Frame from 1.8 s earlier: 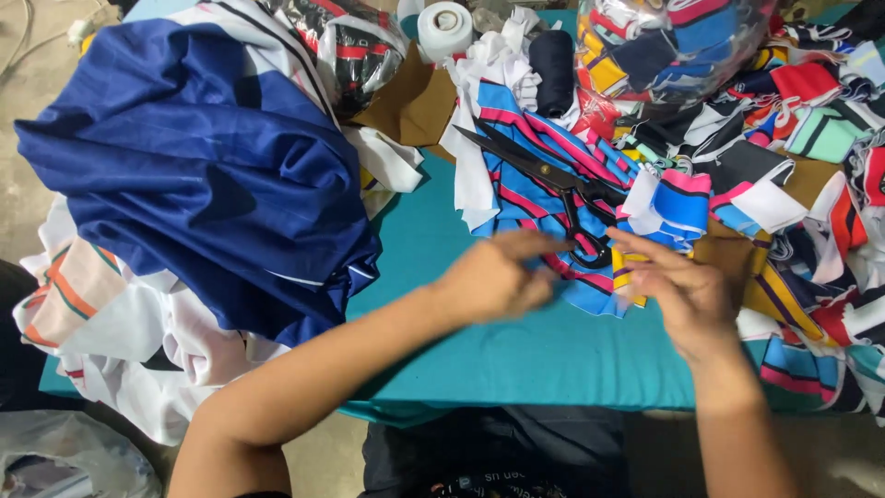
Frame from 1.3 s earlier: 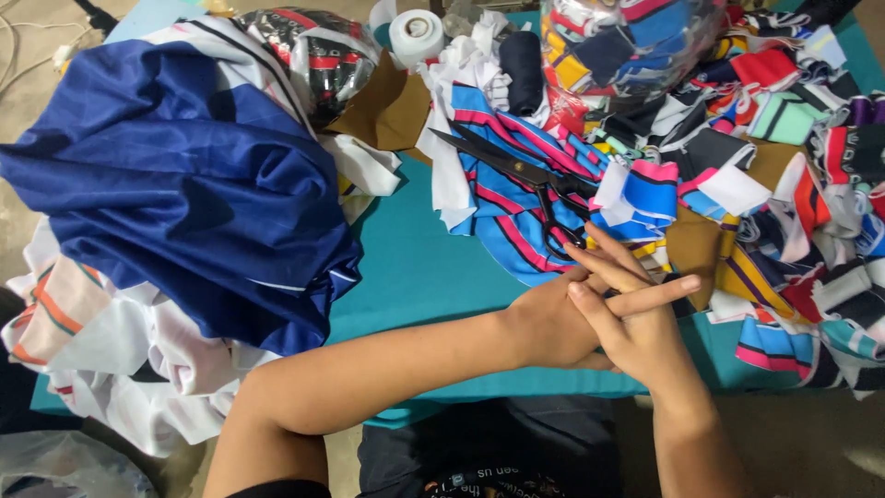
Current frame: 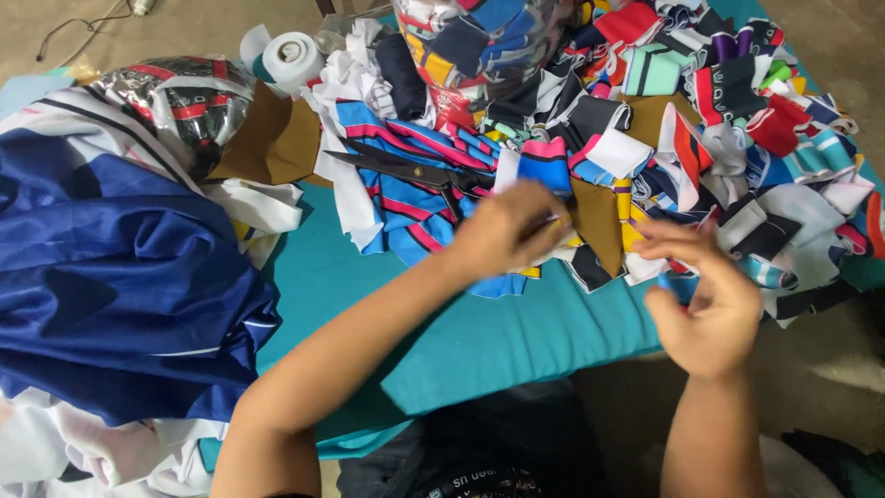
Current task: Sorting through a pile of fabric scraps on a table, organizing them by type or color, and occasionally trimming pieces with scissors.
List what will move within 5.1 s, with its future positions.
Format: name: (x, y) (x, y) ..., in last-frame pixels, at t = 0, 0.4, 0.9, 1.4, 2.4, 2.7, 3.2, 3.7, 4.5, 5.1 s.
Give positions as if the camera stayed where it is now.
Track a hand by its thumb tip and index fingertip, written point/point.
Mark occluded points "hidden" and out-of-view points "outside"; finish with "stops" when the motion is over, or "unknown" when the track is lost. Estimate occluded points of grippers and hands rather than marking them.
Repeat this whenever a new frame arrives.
black fabric strip with white backing: (543, 101) (532, 104) (532, 110) (462, 163) (397, 261) (381, 267) (376, 267) (376, 254) (396, 277) (362, 264)
left hand: (564, 230)/(568, 218) (512, 150)/(526, 132) (497, 146)/(511, 128) (398, 187)/(380, 196) (368, 273)/(369, 244) (345, 225)/(334, 204) (359, 230)/(354, 219) (330, 211)/(336, 207) (366, 227)/(376, 220) unknown
right hand: (654, 278)/(638, 258) (652, 243)/(637, 207) (581, 238)/(594, 222) (564, 239)/(580, 231) (369, 286)/(357, 224) (412, 238)/(373, 225) (376, 253)/(367, 165) (381, 248)/(360, 241) (395, 255)/(396, 254) (336, 216)/(333, 217)

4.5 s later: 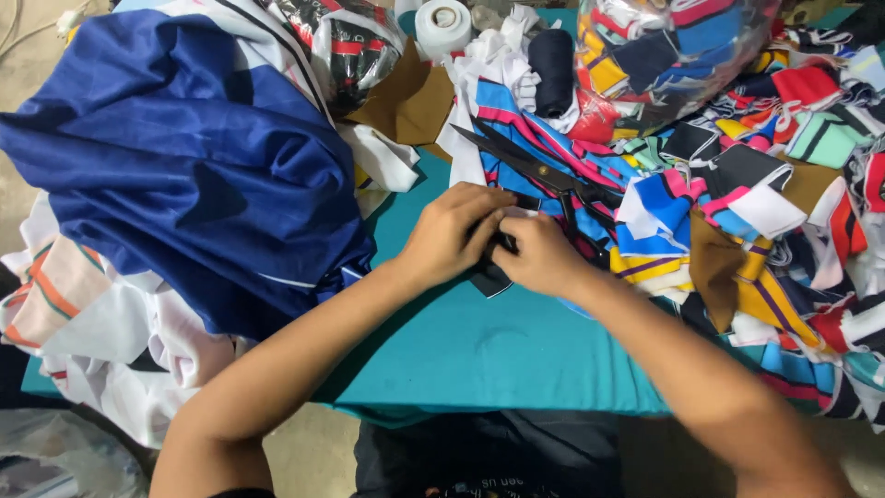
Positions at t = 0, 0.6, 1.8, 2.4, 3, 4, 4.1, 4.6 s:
black fabric strip with white backing: (495, 263) (452, 240) (524, 211) (487, 244) (470, 243) (486, 248) stops
right hand: (495, 241)/(497, 240) (442, 186)/(440, 187) (547, 212)/(535, 206) (538, 243)/(533, 200) (518, 204)/(482, 180) (475, 231)/(468, 185) (476, 229)/(469, 188) (479, 223)/(473, 196)

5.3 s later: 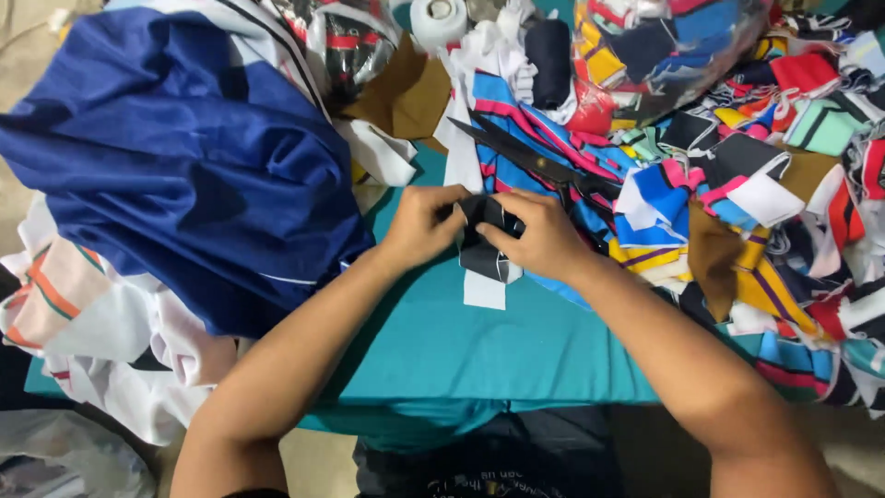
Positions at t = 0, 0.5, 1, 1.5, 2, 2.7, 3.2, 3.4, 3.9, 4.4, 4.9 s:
black fabric strip with white backing: (484, 249) (486, 236) (481, 219) (488, 233) (498, 236) (468, 202) (469, 200) (475, 199) (482, 207) (495, 223) (483, 232)
left hand: (478, 204)/(468, 216) (464, 184)/(467, 194) (425, 196)/(440, 144) (478, 199)/(490, 199) (495, 218)/(502, 204) (436, 172)/(442, 181) (425, 166)/(434, 170) (438, 171)/(446, 173) (448, 178)/(468, 169) (464, 197)/(480, 197) (472, 208)/(492, 202)
right hand: (485, 225)/(482, 210) (485, 213)/(479, 218) (487, 214)/(485, 221) (487, 232)/(492, 230) (496, 214)/(491, 214) (499, 212)/(493, 211) (498, 223)/(491, 204) (493, 222)/(497, 194) (500, 210)/(496, 201) (500, 218)/(490, 222) (481, 223)/(482, 220)

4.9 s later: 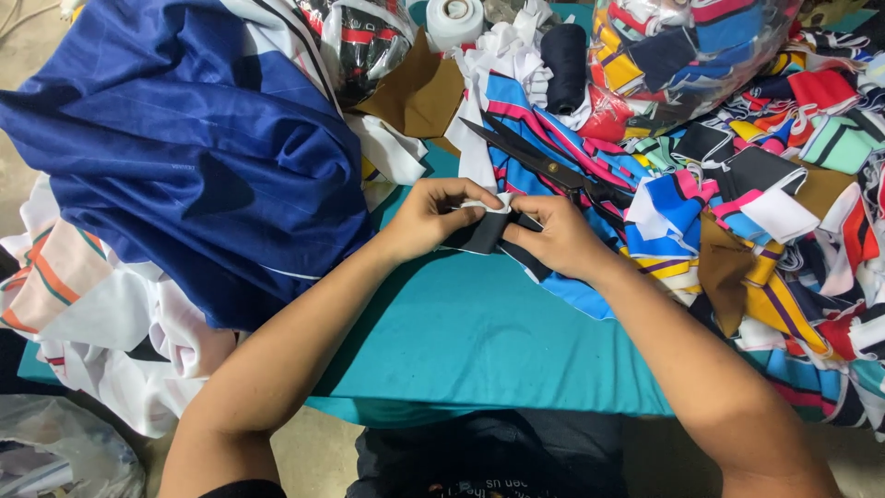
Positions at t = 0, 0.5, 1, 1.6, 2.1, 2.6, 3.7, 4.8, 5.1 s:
black fabric strip with white backing: (491, 231) (477, 223) (483, 244) (486, 295) (480, 245) (490, 281) (467, 256) (474, 261) (469, 247)
left hand: (480, 207)/(501, 202) (470, 188)/(486, 181) (476, 207)/(498, 212) (466, 205)/(489, 227) (461, 195)/(494, 208) (471, 215)/(498, 228) (505, 230)/(501, 218) (494, 237)/(494, 241) (482, 212)/(483, 215)
right hand: (489, 222)/(490, 220) (496, 248)/(479, 238) (492, 231)/(490, 235) (505, 295)/(481, 297) (494, 232)/(486, 229) (490, 271)/(474, 267) (498, 233)/(486, 230) (505, 245)/(487, 223) (503, 232)/(494, 205)

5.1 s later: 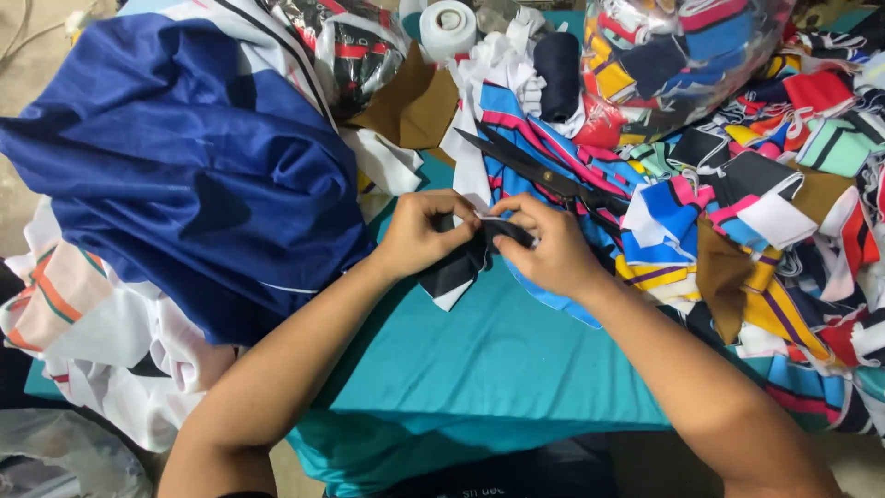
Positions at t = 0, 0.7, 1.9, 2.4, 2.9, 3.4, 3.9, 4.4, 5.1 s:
black fabric strip with white backing: (466, 259) (473, 248) (477, 284) (480, 257) (478, 260) (479, 265) (479, 269) (480, 266) (477, 261)
left hand: (478, 223)/(479, 226) (487, 221)/(485, 217) (480, 227)/(510, 227) (475, 200)/(494, 184) (476, 197)/(481, 184) (498, 215)/(487, 174) (497, 219)/(492, 192) (503, 224)/(495, 183) (488, 211)/(487, 186)
right hand: (500, 243)/(490, 216) (505, 220)/(507, 214) (501, 280)/(493, 275) (505, 218)/(505, 207) (497, 232)/(494, 223) (501, 221)/(512, 207) (499, 218)/(502, 192) (504, 216)/(500, 207) (503, 215)/(500, 210)

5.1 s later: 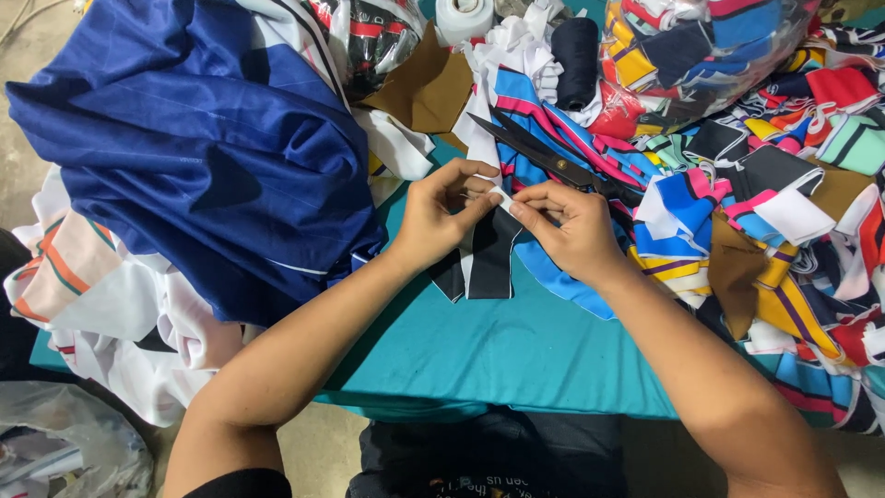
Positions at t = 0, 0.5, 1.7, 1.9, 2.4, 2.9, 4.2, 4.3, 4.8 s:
black fabric strip with white backing: (485, 249) (486, 251) (575, 181) (578, 172) (580, 164) (584, 168) (581, 176) (581, 176) (577, 170)
left hand: (498, 199)/(498, 173) (502, 206)/(500, 175) (499, 215)/(491, 185) (482, 224)/(495, 190) (447, 201)/(471, 178) (459, 218)/(472, 234) (484, 210)/(482, 226) (480, 205)/(483, 218) (484, 196)/(479, 215)
right hand: (513, 203)/(510, 198) (514, 201)/(513, 202) (686, 122)/(684, 122) (687, 123)/(686, 119) (698, 114)/(698, 112) (709, 103)/(707, 100) (682, 112)/(680, 111) (683, 112)/(683, 110) (673, 112)/(670, 110)

